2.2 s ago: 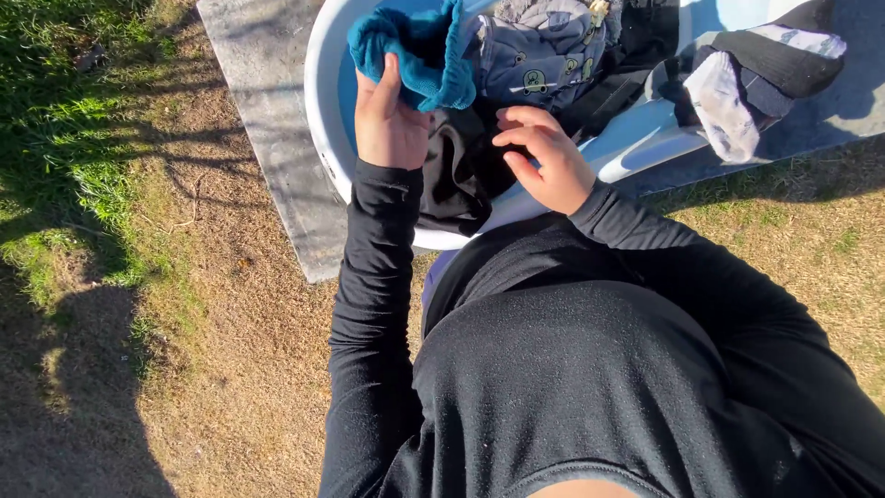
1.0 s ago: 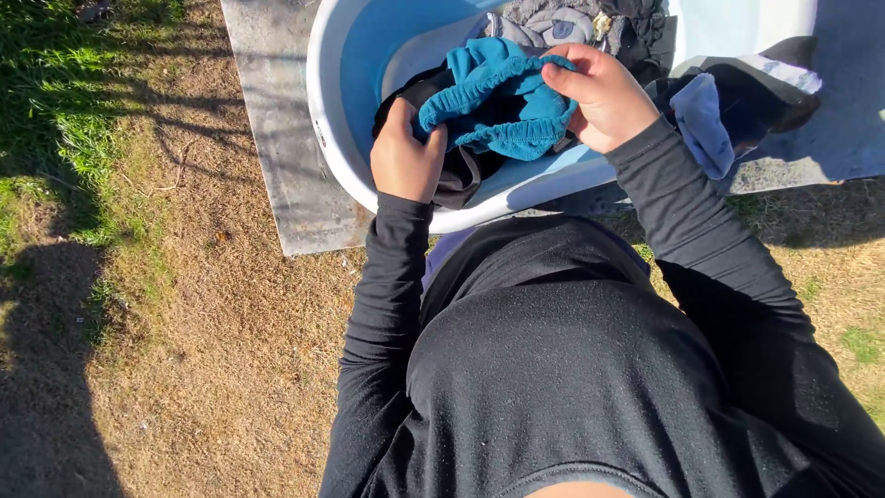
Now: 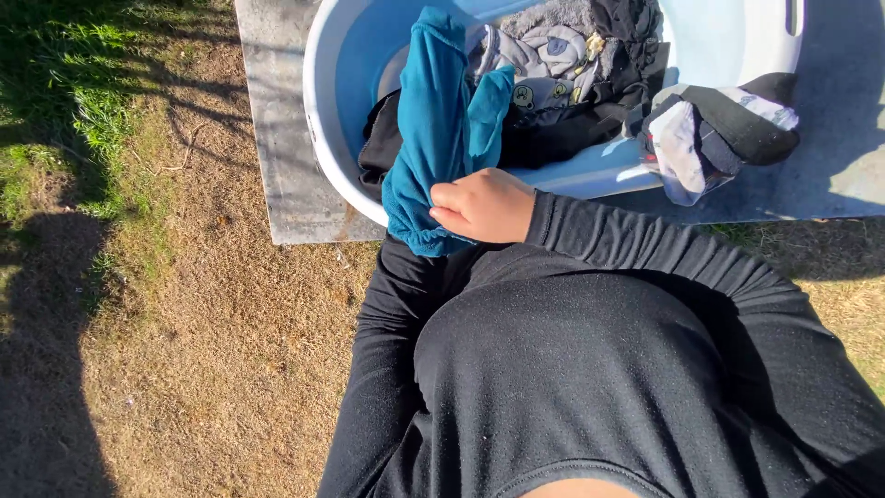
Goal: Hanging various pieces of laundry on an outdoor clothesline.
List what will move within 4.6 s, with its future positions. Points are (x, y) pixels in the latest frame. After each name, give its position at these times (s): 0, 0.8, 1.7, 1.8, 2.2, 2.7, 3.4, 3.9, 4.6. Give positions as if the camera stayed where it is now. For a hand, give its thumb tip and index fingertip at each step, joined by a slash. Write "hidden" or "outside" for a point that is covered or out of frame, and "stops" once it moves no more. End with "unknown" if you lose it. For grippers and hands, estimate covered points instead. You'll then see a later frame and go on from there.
small teal pants: (440, 131) (489, 117) (481, 102) (465, 108) (478, 106) (464, 127) (461, 107) (522, 129) (610, 65)
left hand: (525, 135)/(526, 101) (551, 107)/(555, 77) (533, 147)/(539, 122) (541, 131)/(550, 104) (555, 108)/(562, 75) (519, 158)/(516, 126) (546, 85)/(527, 51) (561, 146)/(566, 110) (491, 194)/(483, 150)
right hand: (434, 216)/(458, 209) (529, 50)/(530, 52) (550, 66)/(532, 51) (523, 93)/(505, 77) (452, 225)/(456, 190) (481, 165)/(509, 164) (499, 197)/(489, 155) (618, 28)/(610, 21) (608, 115)/(589, 61)

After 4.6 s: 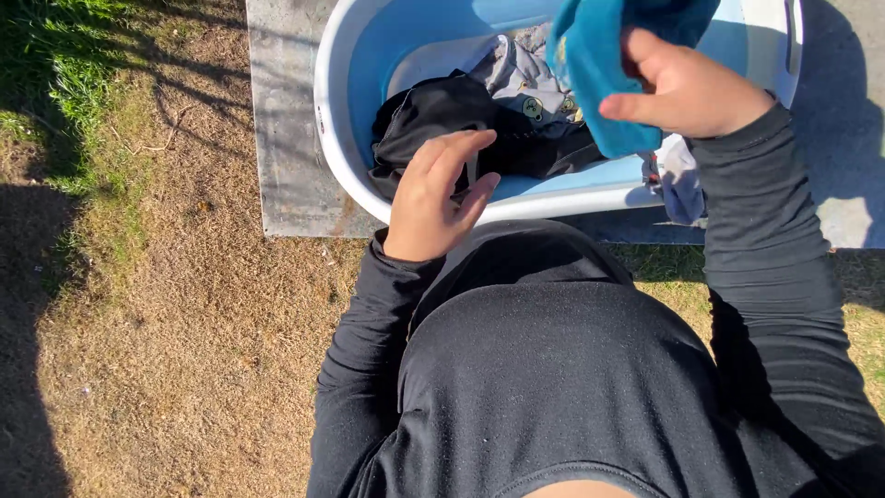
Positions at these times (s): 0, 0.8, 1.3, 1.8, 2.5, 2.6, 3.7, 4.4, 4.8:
small teal pants: (608, 62) (588, 88) (552, 41) (585, 52) (652, 75) (700, 110) outside outside outside
left hand: (489, 179)/(486, 133) (524, 94)/(502, 49) unknown
right hand: (604, 110)/(589, 57) (640, 60)/(648, 25) (688, 12)/outside unknown

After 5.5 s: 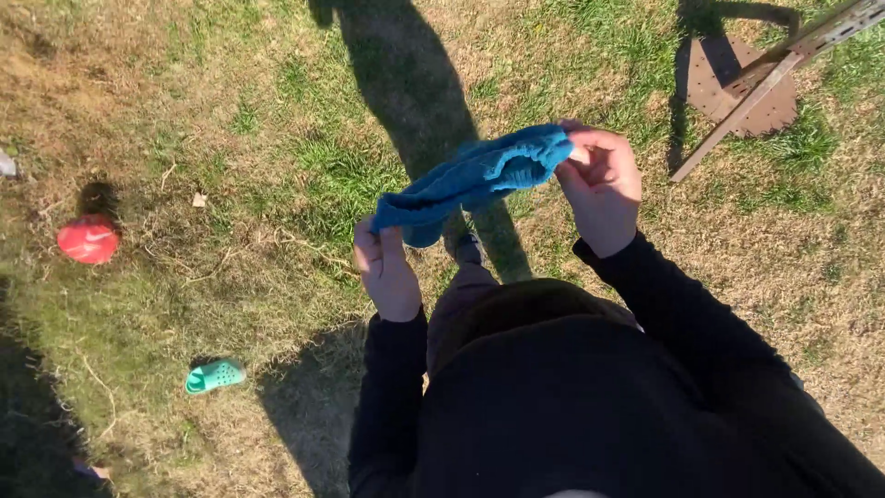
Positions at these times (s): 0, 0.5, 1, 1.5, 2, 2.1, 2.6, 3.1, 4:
small teal pants: (470, 180) outside outside outside outside outside hidden hidden hidden
left hand: (389, 231)/(393, 221) outside outside outside outside unknown
right hand: (560, 171)/(574, 146) outside outside outside outside outside unknown

